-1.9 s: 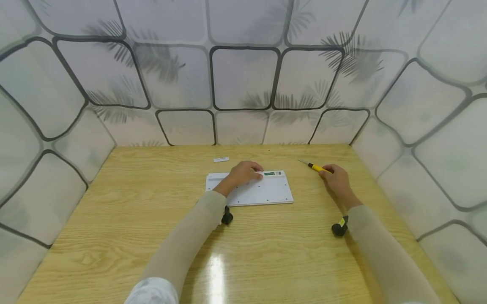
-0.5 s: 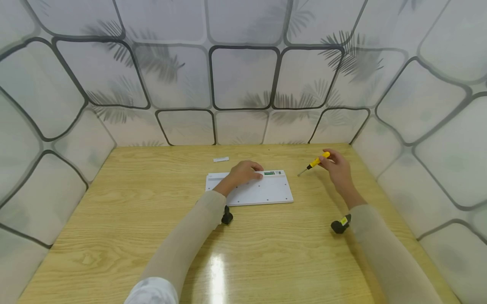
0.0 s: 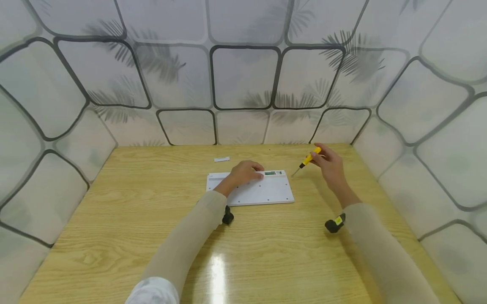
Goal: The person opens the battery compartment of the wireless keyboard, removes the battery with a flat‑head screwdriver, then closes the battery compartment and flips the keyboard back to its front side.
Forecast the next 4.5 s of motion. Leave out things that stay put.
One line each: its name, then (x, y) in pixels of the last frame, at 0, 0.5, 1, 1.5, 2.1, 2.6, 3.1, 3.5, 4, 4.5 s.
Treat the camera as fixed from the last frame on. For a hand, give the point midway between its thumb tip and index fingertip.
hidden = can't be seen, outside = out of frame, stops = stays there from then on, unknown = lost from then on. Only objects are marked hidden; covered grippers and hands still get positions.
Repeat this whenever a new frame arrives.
yellow-handled screwdriver: (307, 160) (296, 158) (287, 157) (284, 159) (281, 159) (288, 159) (294, 160) (297, 166) stops
right hand: (312, 148) (301, 146) (292, 146) (286, 147) (281, 149) (291, 148) (302, 152) (307, 158) stops

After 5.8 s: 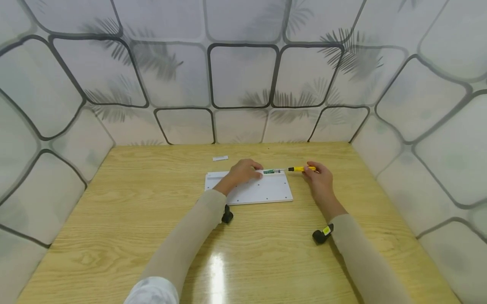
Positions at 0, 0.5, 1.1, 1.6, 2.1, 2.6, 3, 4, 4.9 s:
yellow-handled screwdriver: (298, 169) (298, 173) (313, 174) (322, 177) (318, 178) stops
right hand: (305, 165) (303, 173) (317, 176) (326, 179) (321, 182) (320, 181) (321, 178) (281, 170) (279, 171)

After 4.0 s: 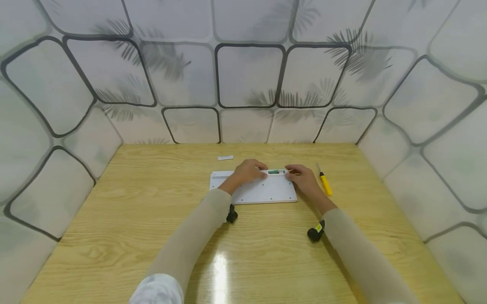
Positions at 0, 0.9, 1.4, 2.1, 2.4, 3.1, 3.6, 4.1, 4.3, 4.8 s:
green battery: (274, 171) (274, 172) (274, 172) (273, 170) (273, 167) (272, 164) (272, 165) (262, 163) (255, 162) (236, 161)
left hand: (268, 171) (274, 170) (278, 171) (278, 169) (279, 166) (277, 164) (272, 166) (261, 165) (255, 164) (237, 162)

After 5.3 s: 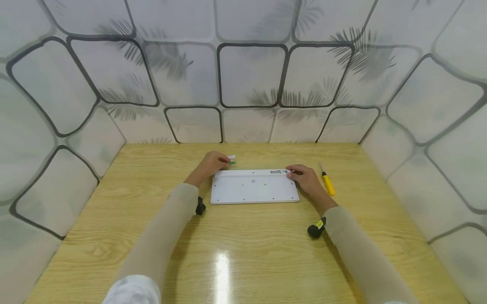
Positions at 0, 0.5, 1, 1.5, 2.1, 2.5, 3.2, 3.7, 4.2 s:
left hand: (230, 164) (228, 163) (228, 163) (228, 163) (229, 157) (228, 155) (228, 157) (231, 155) (238, 153)

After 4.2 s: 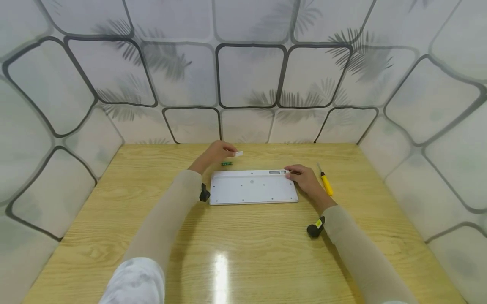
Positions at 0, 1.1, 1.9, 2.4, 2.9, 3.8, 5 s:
white battery cover: (237, 154) (274, 167) (277, 171) stops
left hand: (236, 153) (273, 166) (279, 169) stops

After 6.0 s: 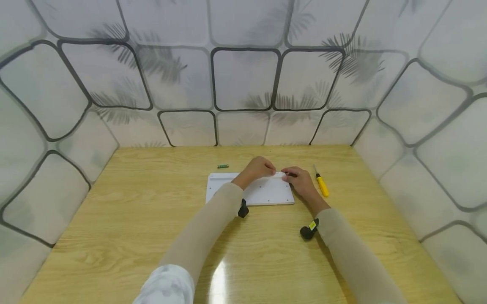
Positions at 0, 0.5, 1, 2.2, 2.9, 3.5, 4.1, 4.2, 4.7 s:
left hand: (275, 171) (275, 173) (275, 172) (275, 173) (275, 172) (275, 173) (271, 173) (268, 174) (267, 185)
right hand: (282, 173) (282, 173) (282, 173) (282, 173) (282, 173) (283, 173) (287, 177) (288, 178) (289, 183)

